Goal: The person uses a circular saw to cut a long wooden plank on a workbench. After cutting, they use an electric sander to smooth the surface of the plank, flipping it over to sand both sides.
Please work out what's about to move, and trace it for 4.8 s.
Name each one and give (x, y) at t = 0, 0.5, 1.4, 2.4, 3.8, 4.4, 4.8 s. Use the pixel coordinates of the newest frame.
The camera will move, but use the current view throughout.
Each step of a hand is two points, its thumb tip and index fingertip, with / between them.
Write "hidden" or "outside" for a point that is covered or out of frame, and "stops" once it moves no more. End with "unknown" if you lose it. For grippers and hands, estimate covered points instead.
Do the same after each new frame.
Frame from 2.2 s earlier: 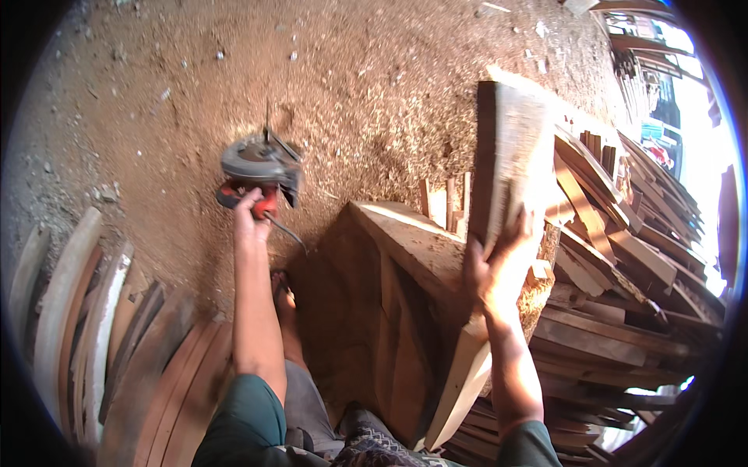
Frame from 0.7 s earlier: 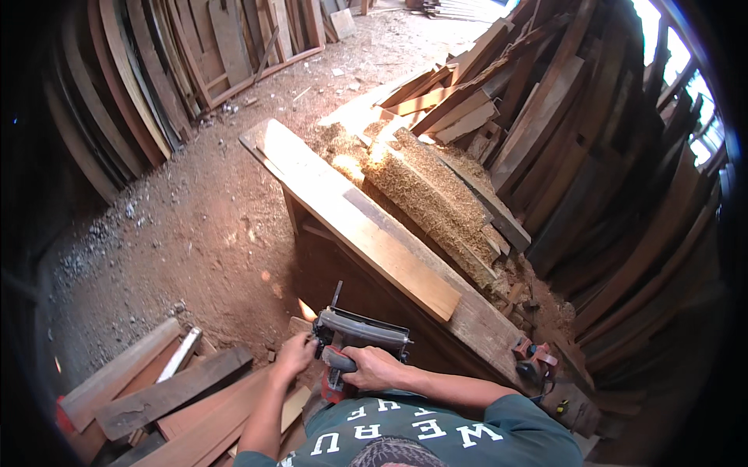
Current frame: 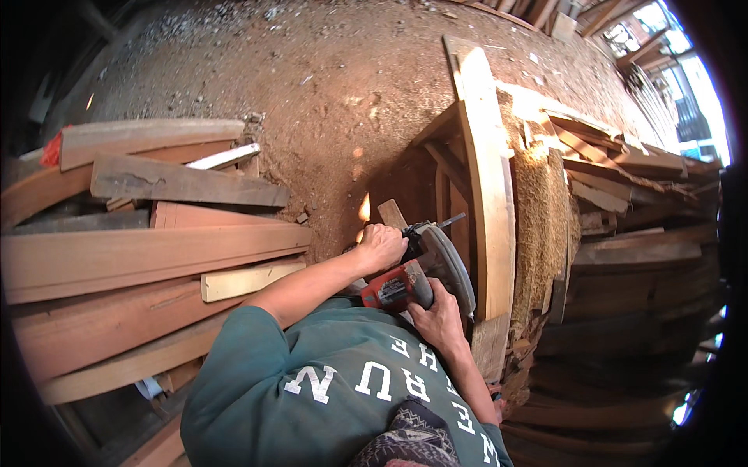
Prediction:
red and grey circular saw: (423, 274) (405, 262) (440, 300) (484, 338) (484, 333) (471, 328) (474, 330)
left hand: (407, 242)/(390, 243) (387, 244)/(376, 233) (403, 280)/(402, 270) (437, 317)/(453, 306) (437, 310)/(459, 298) (434, 302)/(447, 291) (444, 307)/(454, 295)
right hand: (412, 300)/(421, 282) (401, 292)/(405, 275) (437, 341)/(441, 322) (483, 378)/(491, 364) (487, 362)/(495, 352) stops

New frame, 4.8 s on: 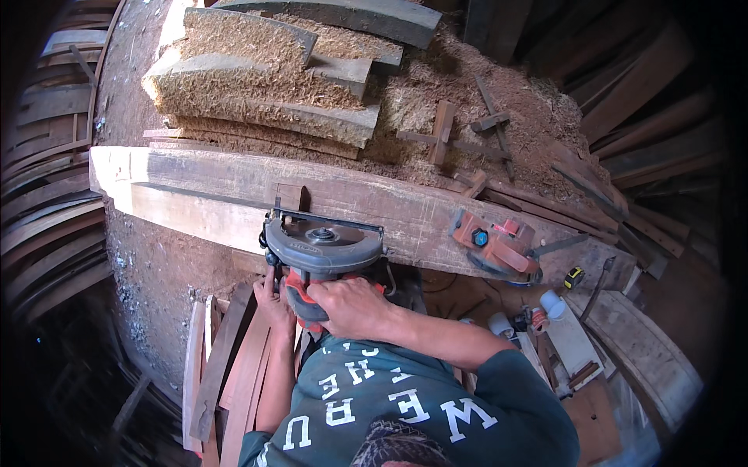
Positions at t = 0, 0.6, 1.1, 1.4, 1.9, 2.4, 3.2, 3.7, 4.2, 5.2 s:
red and grey circular saw: (318, 262) (320, 259) (326, 243) (324, 237) (323, 245) (320, 249) (321, 248) (319, 247) (320, 241) (311, 271)
long pale wooden plank: (210, 218) (210, 218) (210, 218) (210, 218) (210, 218) (210, 218) (210, 218) (210, 218) (210, 218) (169, 235)
left hand: (284, 281)/(273, 265) (288, 244)/(282, 251) (289, 223)/(289, 230) (288, 219)/(290, 226) (294, 232)/(280, 227) (282, 230)/(280, 235) (287, 230)/(280, 235) (292, 234)/(280, 235) (296, 226)/(284, 233) (230, 225)/(232, 233)
right hand: (318, 316)/(321, 297) (333, 292)/(325, 271) (345, 268)/(335, 256) (345, 258)/(333, 249) (340, 268)/(328, 254) (339, 269)/(334, 256) (336, 278)/(331, 262) (337, 275)/(331, 256) (335, 276)/(331, 255) (333, 293)/(330, 270)

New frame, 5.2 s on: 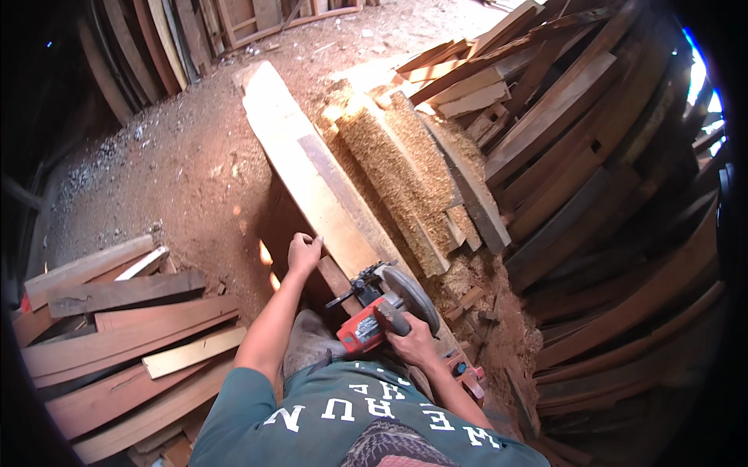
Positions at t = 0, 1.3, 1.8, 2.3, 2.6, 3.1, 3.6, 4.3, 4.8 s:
red and grey circular saw: (381, 309) (381, 310) (376, 304) (386, 317) (393, 330) (377, 307) (368, 296) (356, 282) (350, 271)
long pale wooden plank: (311, 193) (297, 169) stops
left hand: (321, 237)/(309, 241) (329, 243)/(332, 212) unknown
right hand: (386, 331)/(391, 318) (389, 336)/(393, 325) (381, 330)/(385, 320) (391, 344)/(396, 331) (397, 357)/(401, 344) (382, 333)/(386, 323) (370, 322)/(374, 310) (359, 303)/(362, 294) (353, 292)/(356, 284)

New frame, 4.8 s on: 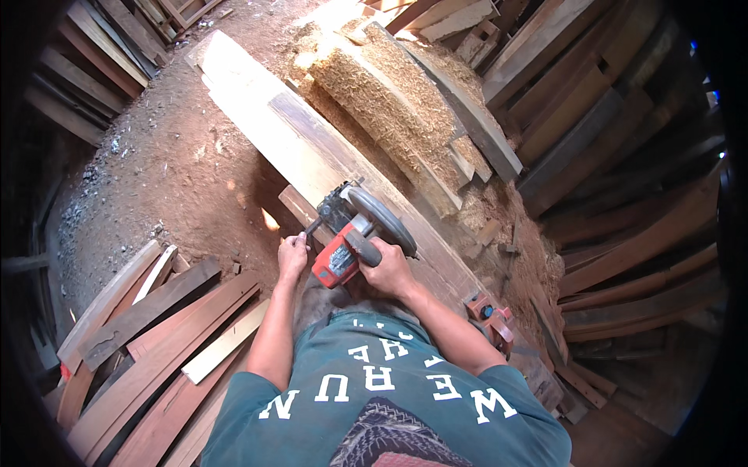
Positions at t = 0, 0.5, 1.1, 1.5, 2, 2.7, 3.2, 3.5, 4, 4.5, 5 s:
red and grey circular saw: (354, 231) (347, 225) (341, 217) (335, 207) (322, 206) (313, 194) (313, 188) (309, 182) (302, 175) (298, 166) (293, 161)
left hand: (302, 231)/(304, 243) (298, 224)/(300, 236) (289, 220)/(293, 233) (282, 211)/(285, 223) (270, 205)/(274, 216) (263, 197)/(267, 208) (266, 192)/(269, 204) (265, 189)/(269, 202) (263, 183)/(267, 195) (257, 176)/(261, 187) (251, 170)/(256, 181)
right hand: (361, 259)/(362, 248) (353, 249)/(356, 240) (344, 243)/(346, 234) (336, 234)/(336, 221) (322, 228)/(323, 215) (309, 216)/(312, 203) (311, 206)/(311, 195) (307, 197)/(309, 189) (300, 187)/(305, 181) (293, 183)/(297, 174) (285, 173)/(289, 165)

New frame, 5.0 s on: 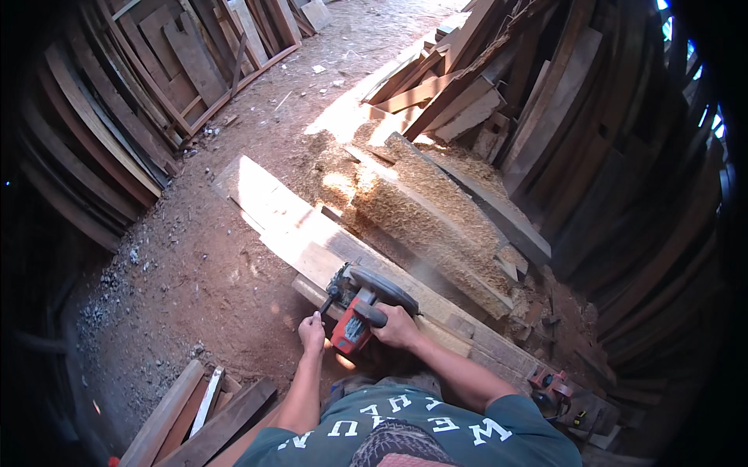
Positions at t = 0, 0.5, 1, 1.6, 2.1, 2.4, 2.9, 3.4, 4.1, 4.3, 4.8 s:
red and grey circular saw: (363, 304) (356, 299) (349, 294) (341, 288) (333, 285) (327, 282) (319, 281) (310, 277) (306, 273) (303, 272) (295, 269)
left hand: (315, 311)/(321, 319) (310, 306)/(315, 314) (304, 302)/(310, 310) (295, 299)/(302, 308) (287, 296)/(294, 306) (282, 293)/(289, 303) (272, 289)/(279, 298) (266, 284)/(274, 290) (263, 281)/(270, 288) (261, 279)/(267, 286) (254, 274)/(259, 281)
right hand: (371, 325)/(371, 316) (363, 319)/(363, 310) (356, 313)/(355, 304) (345, 309)/(343, 299) (336, 305)/(336, 296) (329, 302)/(329, 293) (317, 298)/(318, 289) (308, 296)/(309, 283) (300, 286)/(301, 276) (297, 283)/(298, 273) (288, 282)/(290, 269)

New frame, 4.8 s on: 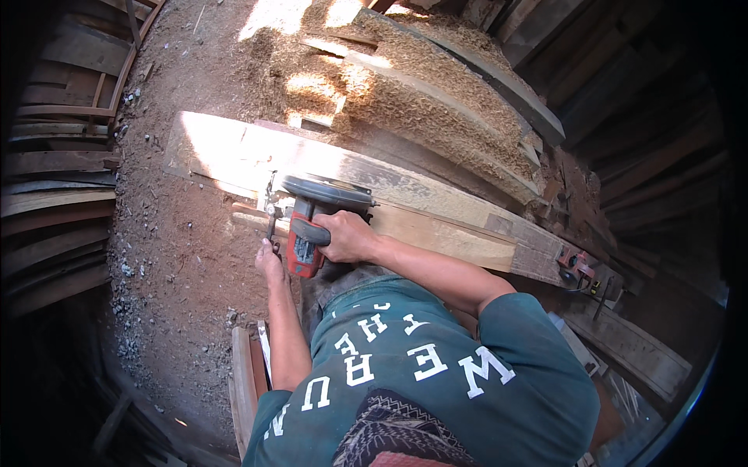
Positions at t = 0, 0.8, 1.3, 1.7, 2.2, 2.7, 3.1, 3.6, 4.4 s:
red and grey circular saw: (311, 217) (291, 213) (279, 208) (257, 205) (236, 246) (224, 296) (217, 242) (230, 215) (239, 228)
left hand: (263, 237)/(272, 241) (249, 235)/(257, 238) (239, 233)/(248, 236) (220, 230)/(229, 233) (231, 277)/(241, 264) (284, 303)/(291, 302) (306, 311)/(297, 314) (308, 318)/(297, 320) (309, 311)/(299, 314)
right hand: (320, 248)/(314, 230) (302, 242)/(295, 227) (289, 235)/(286, 222) (265, 234)/(263, 219) (256, 298)/(246, 284) (254, 298)/(247, 288) (221, 235)/(217, 226) (253, 223)/(242, 226) (282, 257)/(279, 254)

